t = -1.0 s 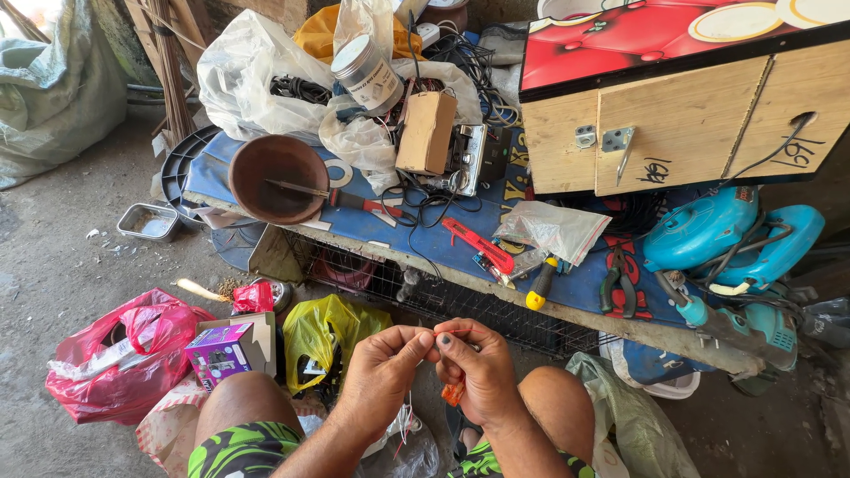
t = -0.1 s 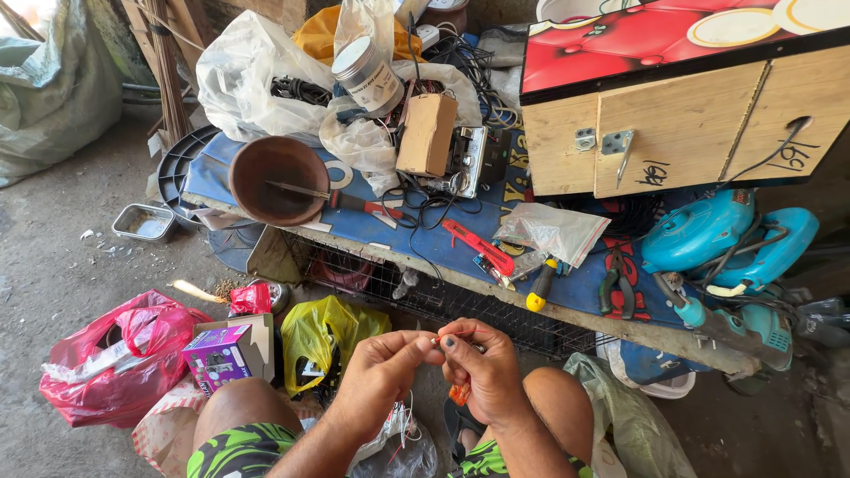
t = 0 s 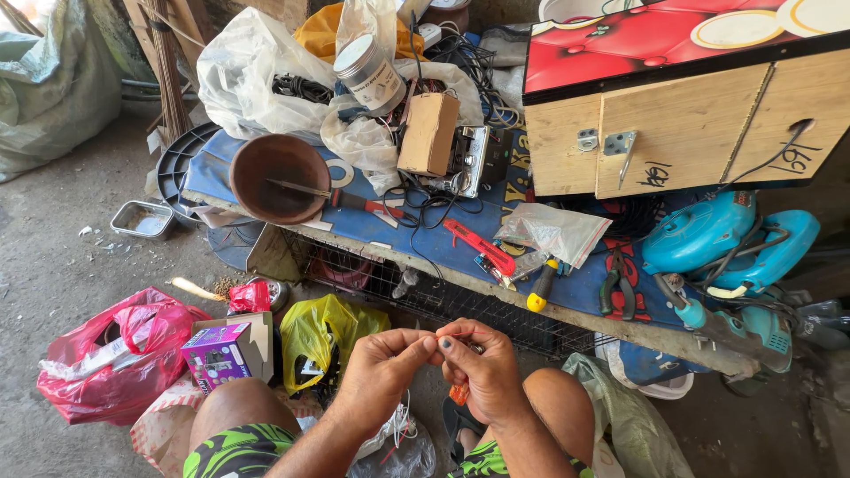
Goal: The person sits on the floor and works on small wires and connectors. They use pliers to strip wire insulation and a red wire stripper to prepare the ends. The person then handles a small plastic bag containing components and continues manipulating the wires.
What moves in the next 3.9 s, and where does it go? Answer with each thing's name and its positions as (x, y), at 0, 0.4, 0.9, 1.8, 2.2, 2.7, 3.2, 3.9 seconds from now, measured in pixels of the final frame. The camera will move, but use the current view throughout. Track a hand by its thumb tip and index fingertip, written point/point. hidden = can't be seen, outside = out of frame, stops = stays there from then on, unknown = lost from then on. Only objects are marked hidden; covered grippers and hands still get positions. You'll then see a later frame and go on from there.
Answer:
thin red wire: (436, 340) (432, 331) (431, 311) (435, 327) (436, 310) (442, 312) (446, 317) (440, 321)
orange lighter: (458, 393) (462, 388) (466, 383) (472, 341) (450, 351) (450, 355) (449, 347) (467, 344)
left hand: (429, 339)/(441, 345) (415, 334)/(424, 345) (408, 320)/(423, 335) (423, 326)/(431, 342) (414, 317)/(423, 335) (421, 322)/(431, 333) (426, 326)/(435, 329) (422, 327)/(428, 340)
right hand: (448, 341)/(443, 335) (437, 440)/(432, 415) (460, 366)/(450, 347) (446, 324)/(440, 319) (455, 338)/(435, 328) (454, 331)/(431, 347) (442, 338)/(432, 346) (455, 338)/(441, 338)

